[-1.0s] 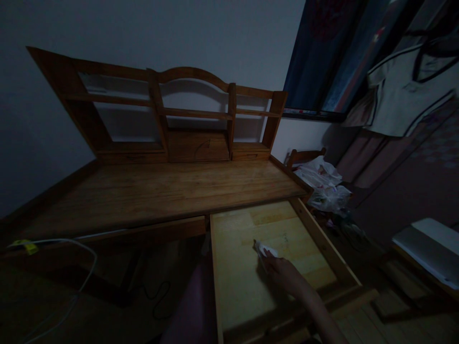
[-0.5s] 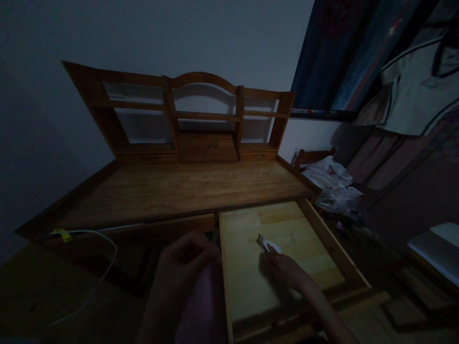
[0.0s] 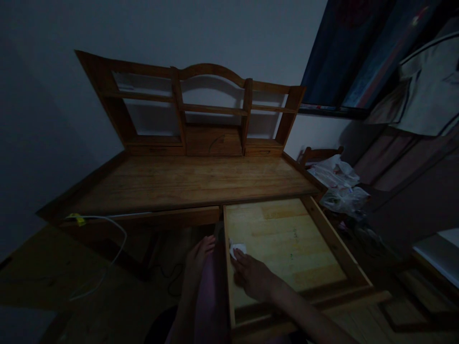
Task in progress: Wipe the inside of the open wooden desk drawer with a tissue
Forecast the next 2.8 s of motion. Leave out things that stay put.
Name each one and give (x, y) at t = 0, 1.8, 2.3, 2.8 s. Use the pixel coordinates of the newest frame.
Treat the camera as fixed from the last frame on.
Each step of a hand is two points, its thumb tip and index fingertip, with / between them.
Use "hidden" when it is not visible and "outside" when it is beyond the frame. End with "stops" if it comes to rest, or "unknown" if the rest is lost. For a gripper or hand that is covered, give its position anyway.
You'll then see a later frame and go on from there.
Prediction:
crumpled white tissue: (237, 251) hidden (273, 247) (254, 242)
left hand: (210, 237)/(214, 238) (233, 246)/(233, 244) stops

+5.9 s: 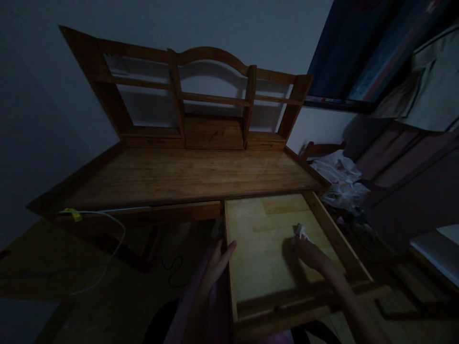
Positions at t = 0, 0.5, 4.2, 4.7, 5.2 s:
crumpled white tissue: (301, 233) (295, 227) hidden (257, 231) (310, 220)
right hand: (302, 248)/(296, 239) (297, 242)/(289, 232) unknown

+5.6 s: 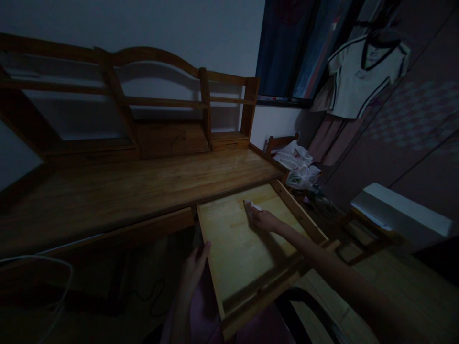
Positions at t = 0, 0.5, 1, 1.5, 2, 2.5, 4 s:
crumpled white tissue: (252, 208) (284, 208) (268, 217) (222, 237) (264, 213) hidden (218, 252)
left hand: (208, 244)/(208, 246) (208, 244)/(205, 248) (210, 253)/(208, 245) (207, 260)/(209, 242) (201, 262)/(207, 243) stops
right hand: (255, 220)/(250, 204) (288, 216)/(284, 208) (270, 226)/(265, 219) (229, 256)/(219, 242) (270, 226)/(263, 218) unknown

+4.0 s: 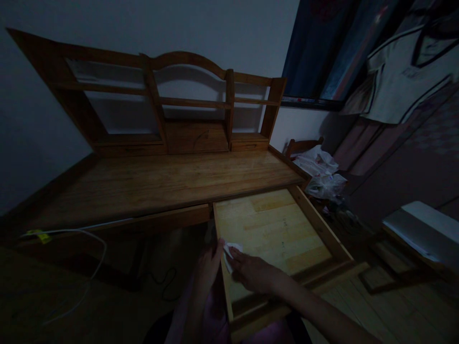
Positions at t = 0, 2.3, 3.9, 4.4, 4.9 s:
crumpled white tissue: (231, 252) (314, 233) (263, 238) (301, 227) (304, 229)
left hand: (212, 258)/(221, 241) (220, 244)/(223, 244) (222, 248)/(221, 241) stops
right hand: (240, 278)/(226, 255) (317, 243)/(313, 234) (267, 256)/(261, 233) (306, 240)/(293, 225) (303, 243)/(291, 225)

